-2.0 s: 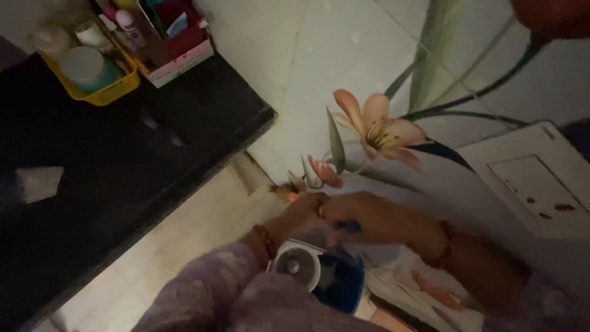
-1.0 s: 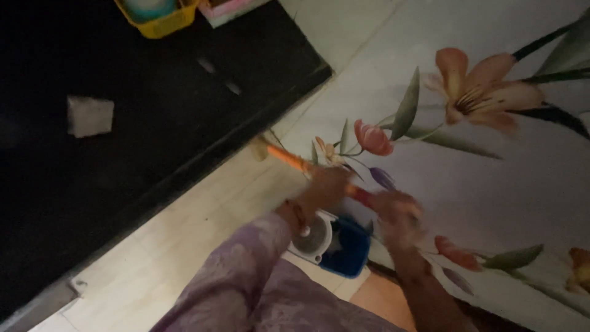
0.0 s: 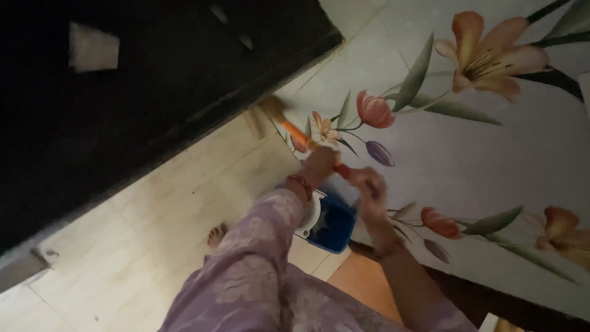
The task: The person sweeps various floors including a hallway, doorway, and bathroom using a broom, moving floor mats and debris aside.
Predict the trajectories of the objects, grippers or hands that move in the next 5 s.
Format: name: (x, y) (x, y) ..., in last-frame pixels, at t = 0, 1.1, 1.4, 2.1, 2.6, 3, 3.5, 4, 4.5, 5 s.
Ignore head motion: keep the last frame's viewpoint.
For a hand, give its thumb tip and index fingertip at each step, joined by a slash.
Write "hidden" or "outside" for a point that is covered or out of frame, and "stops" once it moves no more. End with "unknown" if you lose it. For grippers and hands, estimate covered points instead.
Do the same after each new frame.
grass broom with orange handle: (297, 135) (333, 177) (352, 200) (242, 238) (251, 183) (183, 225) (173, 194) (202, 211) (105, 298) (157, 245)
left hand: (338, 167)/(337, 162) (360, 202)/(356, 198) (407, 228)/(411, 216) (316, 237)/(317, 228) (267, 259)/(268, 240) (185, 318)/(179, 306) (190, 315)/(181, 306) (212, 290)/(203, 283) (203, 289)/(196, 282) (248, 279)/(231, 268)
right hand: (363, 180)/(358, 182) (383, 236)/(380, 229) (458, 254)/(451, 250) (371, 248)/(351, 236) (283, 221)/(284, 219) (256, 267)/(252, 254) (237, 206)/(234, 199) (274, 221)/(264, 207) (215, 293)/(207, 288) (248, 304)/(240, 291)

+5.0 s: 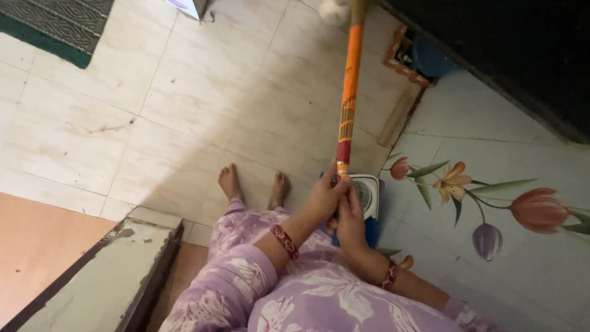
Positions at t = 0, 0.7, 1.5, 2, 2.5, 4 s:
grass broom with orange handle: (351, 78) (279, 47) (367, 71) (385, 62) (344, 80) (280, 91)
left hand: (346, 177)/(335, 159) (257, 157)/(254, 148) (267, 156)/(266, 148) (250, 145)/(248, 136) (254, 149)/(253, 141) (239, 151)/(241, 140)
right hand: (343, 187)/(337, 175) (327, 123)/(329, 108) (347, 165)/(347, 159) (391, 77)/(391, 65) (369, 156)/(373, 142) (316, 166)/(322, 150)

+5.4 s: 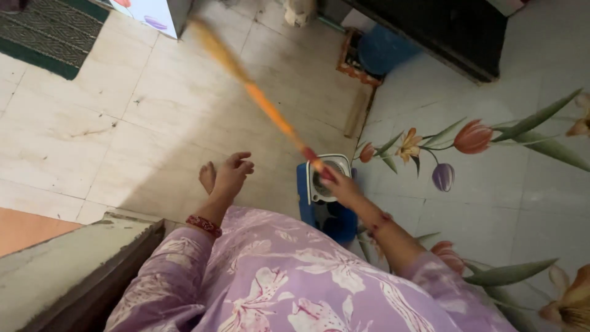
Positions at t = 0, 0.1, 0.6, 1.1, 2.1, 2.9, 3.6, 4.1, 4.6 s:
grass broom with orange handle: (267, 107) (312, 126) (231, 146) (347, 148) (239, 142) (195, 177) (300, 112) (373, 153) (370, 122)
cardboard tube: (356, 114) (356, 114) (356, 114) (356, 114) (356, 114) (356, 114) (356, 114) (338, 103) (316, 89)
left hand: (248, 163)/(249, 155) (246, 170)/(248, 161) (246, 191)/(246, 181) (238, 189)/(238, 180) (187, 178)/(191, 164) (154, 238)/(148, 233) (290, 172)/(290, 162) (256, 158)/(252, 143) (247, 159)/(244, 148)
right hand: (323, 183)/(324, 167) (346, 193)/(345, 182) (293, 200)/(291, 188) (339, 179)/(339, 180) (287, 156)/(280, 154) (280, 171)/(273, 169) (314, 171)/(313, 173) (376, 199)/(377, 195) (368, 167)/(368, 166)

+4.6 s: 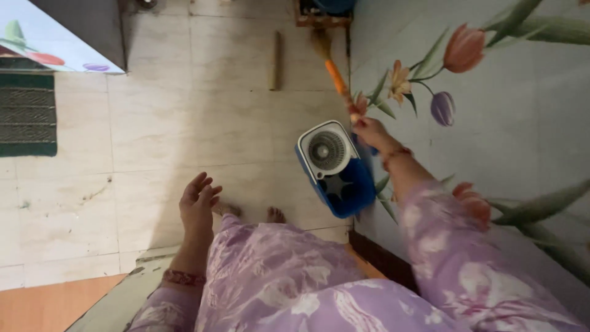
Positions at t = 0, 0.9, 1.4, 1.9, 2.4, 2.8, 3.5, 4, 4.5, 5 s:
grass broom with orange handle: (336, 77) (180, 97) (136, 171) (174, 69) (102, 157) (21, 195) (113, 266) (190, 181) (21, 265) (26, 211)
cardboard tube: (275, 61) (95, 96) (55, 85) (55, 85) outside (28, 184) (28, 184) (28, 184) (16, 189) outside
left hand: (207, 186)/(204, 174) (129, 186)/(126, 175) (126, 206)/(124, 196) (111, 202)/(110, 193) (129, 177)/(115, 175) (112, 194)/(109, 202) (138, 301)/(137, 295) (174, 252)/(180, 228) (26, 303)/(33, 312) outside
right hand: (353, 127)/(353, 125) (267, 156)/(259, 138) (241, 184)/(222, 169) (232, 116)/(229, 105) (188, 168)/(177, 161) (162, 173)/(151, 154) (226, 126)/(220, 117) (189, 133)/(182, 122) (161, 140)/(159, 129) (128, 142)/(125, 129)

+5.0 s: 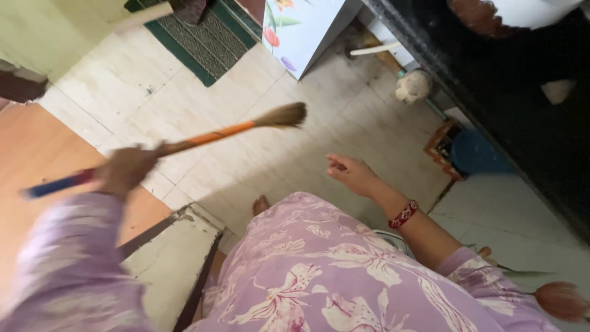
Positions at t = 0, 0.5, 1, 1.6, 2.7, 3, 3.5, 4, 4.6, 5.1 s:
grass broom with orange handle: (210, 137) (185, 135) (254, 121) (247, 96) (35, 70) (130, 74) (109, 73) outside (175, 13) (66, 100)
cardboard tube: (143, 17) (121, 21) (102, 24) (102, 24) (102, 24) (102, 24) (102, 24) (102, 24) (102, 24) outside
left hand: (158, 158)/(157, 150) (164, 183)/(164, 175) (226, 156)/(226, 148) (223, 157)/(217, 147) (63, 132)/(51, 133) (131, 155)/(119, 139) (101, 117)/(98, 123) (113, 58)/(97, 62) (173, 65)/(163, 55) (166, 130)/(152, 127)
right hand: (330, 172)/(328, 159) (333, 153)/(330, 141) (333, 111)/(327, 101) (311, 77)/(305, 70) (198, 5)/outside outside outside outside (231, 22)/(222, 16) (147, 78)/(128, 76)

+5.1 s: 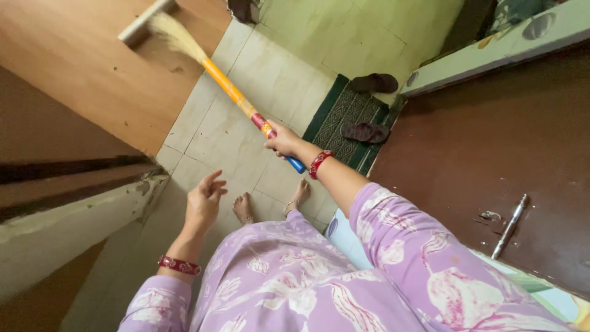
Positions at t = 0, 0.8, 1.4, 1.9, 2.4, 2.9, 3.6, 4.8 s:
grass broom with orange handle: (226, 85) (225, 109) (212, 144) (295, 183) (254, 129) (251, 110) (225, 133) (291, 114)
left hand: (219, 188)/(220, 172) (203, 169)/(203, 166) (182, 180)/(185, 179) (154, 173)/(156, 173) (158, 181)/(157, 182) (187, 162)/(185, 158) (155, 165)/(121, 150) (134, 169)/(75, 163)
right hand: (269, 148)/(267, 126) (282, 189)/(284, 157) (260, 201)/(256, 181) (389, 164)/(366, 157) (346, 170)/(340, 150) (319, 159)/(323, 144) (321, 182)/(315, 162) (368, 148)/(368, 132)

